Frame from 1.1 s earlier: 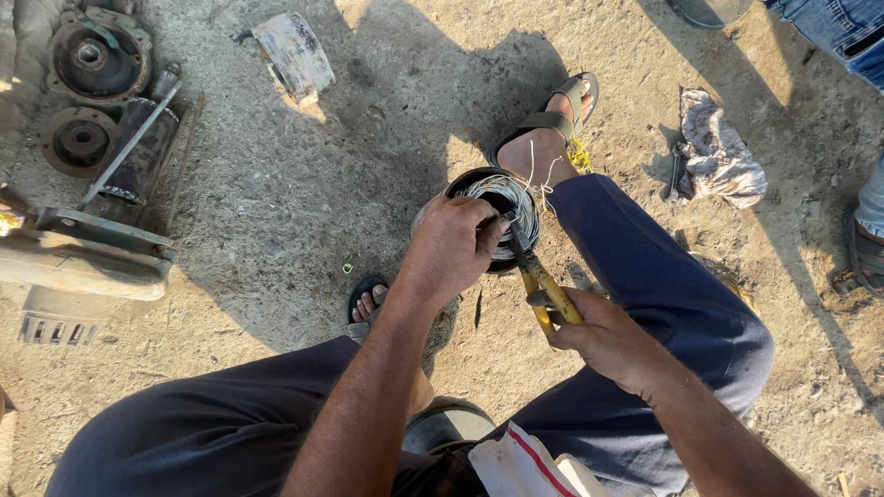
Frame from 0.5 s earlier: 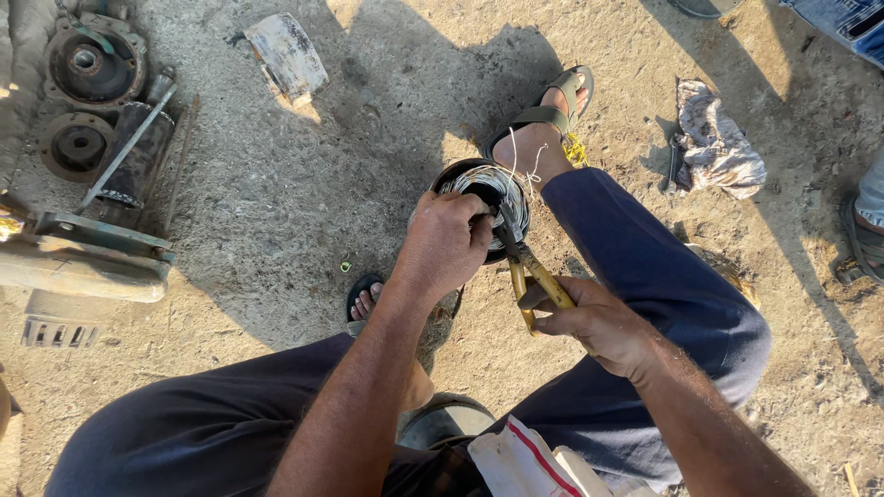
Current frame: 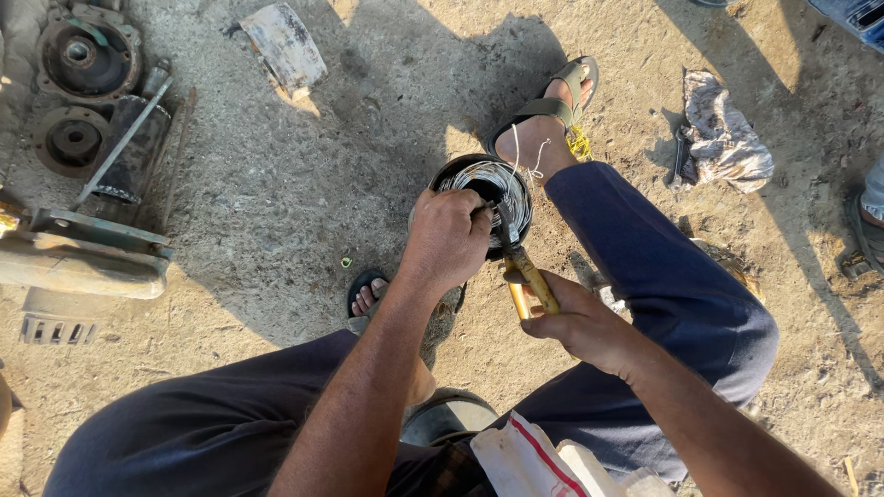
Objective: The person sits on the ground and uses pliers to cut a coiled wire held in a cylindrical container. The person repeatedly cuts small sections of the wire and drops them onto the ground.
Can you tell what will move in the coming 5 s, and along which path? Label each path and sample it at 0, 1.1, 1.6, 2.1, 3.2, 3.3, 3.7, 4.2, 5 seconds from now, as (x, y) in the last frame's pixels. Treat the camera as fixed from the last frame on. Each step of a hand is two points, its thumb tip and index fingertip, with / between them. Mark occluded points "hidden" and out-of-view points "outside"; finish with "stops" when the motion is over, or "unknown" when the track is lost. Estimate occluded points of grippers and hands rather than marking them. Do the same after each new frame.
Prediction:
yellow-handled pliers: (519, 260) (505, 254) (502, 260) (504, 253) (504, 247) (508, 251) (517, 257) (515, 250) (506, 250)
left hand: (488, 212)/(485, 228) (484, 231)/(479, 228) (487, 233)/(482, 229) (484, 246)/(477, 226) (488, 231)/(482, 220) (489, 233)/(483, 222) (490, 230)/(490, 218) (488, 212)/(480, 211) (488, 233)/(477, 222)
right hand: (528, 326)/(513, 280) (487, 284)/(503, 301) (480, 279)/(494, 286) (495, 291)/(507, 302) (491, 263)/(505, 265) (491, 254)/(506, 260) (514, 285)/(511, 300) (506, 285)/(519, 279) (485, 277)/(497, 281)

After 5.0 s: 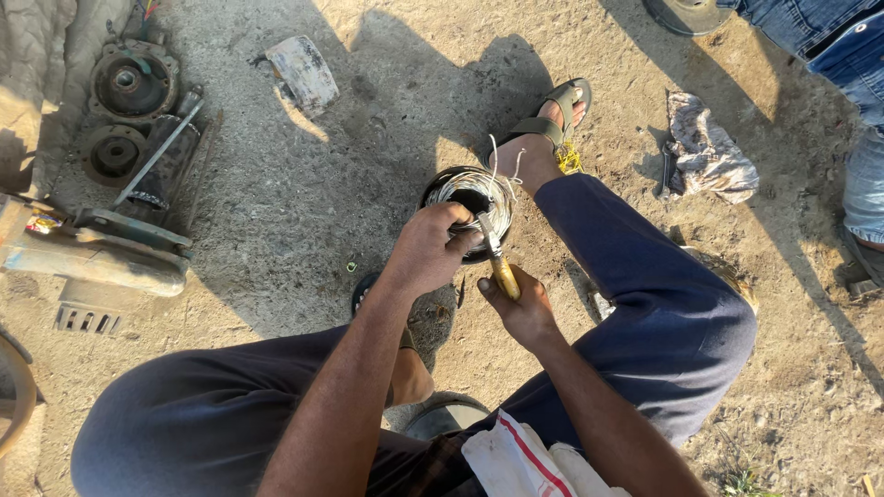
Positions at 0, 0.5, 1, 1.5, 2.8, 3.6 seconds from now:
yellow-handled pliers: (497, 258) (492, 252) (500, 259) (497, 257) (502, 264) (525, 282)
left hand: (476, 235)/(468, 227) (480, 228)/(473, 220) (470, 218)/(466, 215) (465, 218)/(460, 220) (479, 244)/(467, 216) (468, 217)/(470, 214)
right hand: (478, 282)/(491, 288) (491, 269)/(516, 259) (510, 291)/(497, 290) (493, 290)/(488, 281) (505, 297)/(494, 294) (534, 323)/(527, 318)

